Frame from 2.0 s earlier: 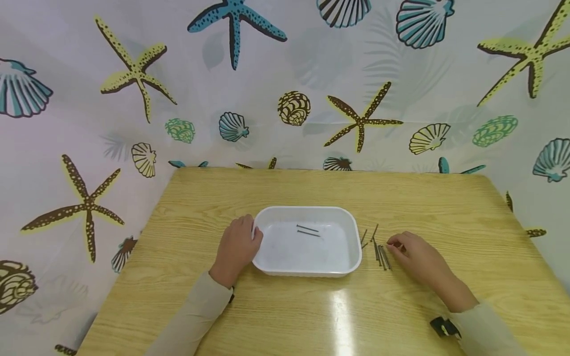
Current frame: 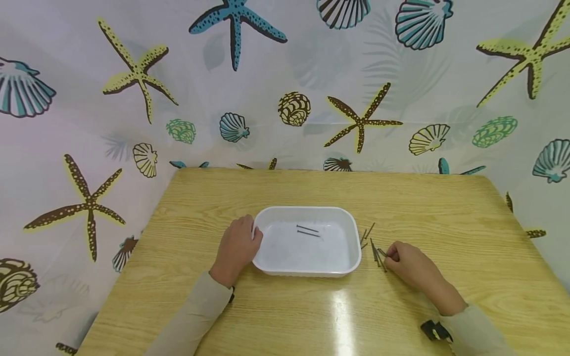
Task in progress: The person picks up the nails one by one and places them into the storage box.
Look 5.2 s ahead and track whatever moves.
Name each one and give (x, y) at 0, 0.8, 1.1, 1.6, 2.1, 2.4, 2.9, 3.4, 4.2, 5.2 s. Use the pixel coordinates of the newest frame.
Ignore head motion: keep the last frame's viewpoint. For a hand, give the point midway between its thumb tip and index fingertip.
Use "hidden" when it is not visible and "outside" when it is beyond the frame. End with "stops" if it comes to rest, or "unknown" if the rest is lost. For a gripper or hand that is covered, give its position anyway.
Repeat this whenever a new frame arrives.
dark metal nail: (384, 253) (383, 248) (381, 245) (374, 243) (363, 239) (356, 239) (341, 239) (324, 245) (319, 248) (316, 263)
right hand: (383, 255) (382, 248) (380, 246) (371, 242) (363, 239) (357, 240) (343, 240) (327, 245) (323, 247) (320, 259)

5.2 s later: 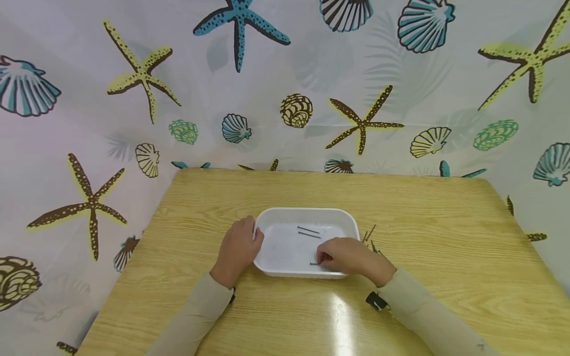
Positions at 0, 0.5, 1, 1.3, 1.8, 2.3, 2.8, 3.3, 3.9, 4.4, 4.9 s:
right hand: (321, 261) (322, 264) (319, 260) (317, 252) (333, 246) (356, 239) (378, 240) (385, 251) (386, 256) stops

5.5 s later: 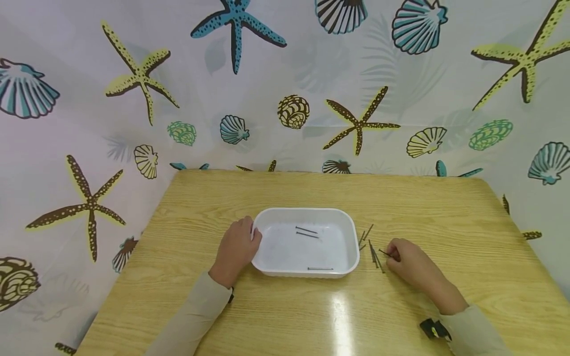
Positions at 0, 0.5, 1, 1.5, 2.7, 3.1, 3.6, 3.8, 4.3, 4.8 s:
dark metal nail: (386, 253) (384, 249) (382, 247) (378, 244) (368, 237) (352, 240) (332, 248) (329, 250) (317, 256) (311, 258)
right hand: (385, 253) (383, 249) (382, 247) (378, 245) (370, 238) (356, 242) (338, 249) (333, 250) (323, 254) (315, 255)

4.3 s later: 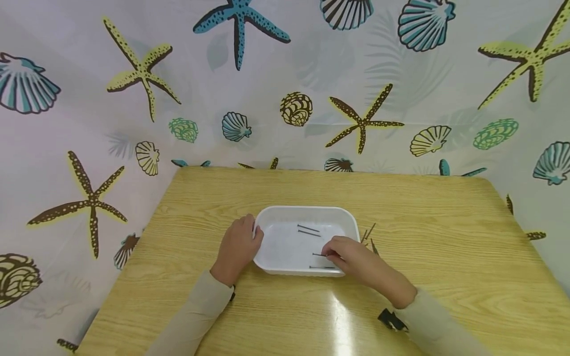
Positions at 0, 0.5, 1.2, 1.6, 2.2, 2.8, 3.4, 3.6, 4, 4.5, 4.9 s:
dark metal nail: (320, 255) (313, 257) (308, 259) stops
right hand: (325, 253) (317, 253) (312, 255) (308, 256) (306, 256) (307, 256) (306, 254) (306, 251) (325, 245) (361, 239) (380, 243)

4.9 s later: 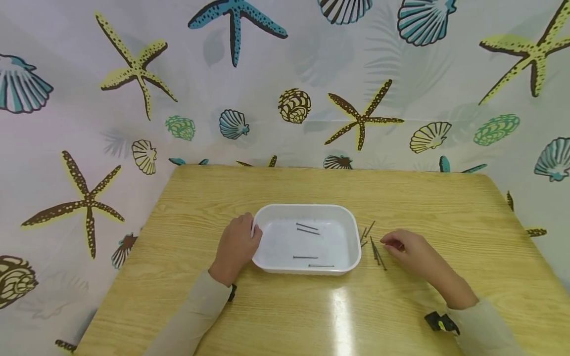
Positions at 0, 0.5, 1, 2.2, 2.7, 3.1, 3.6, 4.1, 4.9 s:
dark metal nail: (370, 228) (370, 228) (370, 228) (382, 241) (380, 241) (380, 240) (380, 240) (375, 236) (363, 234)
right hand: (380, 241) (379, 240) (373, 229) (380, 237) (382, 240) (383, 240) (381, 239) (378, 236) (365, 234)

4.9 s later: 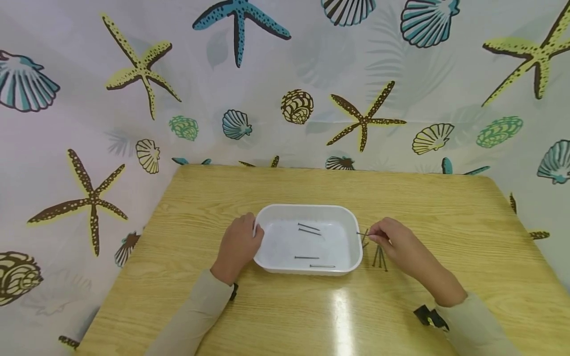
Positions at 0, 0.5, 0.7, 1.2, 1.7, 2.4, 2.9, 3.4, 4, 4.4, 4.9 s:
dark metal nail: (364, 234) (353, 238) (347, 240) (333, 245) (318, 249) (311, 252) stops
right hand: (367, 234) (357, 238) (352, 241) (339, 246) (324, 248) (316, 250) (316, 249) (314, 249) (315, 250) (315, 250) (313, 244)

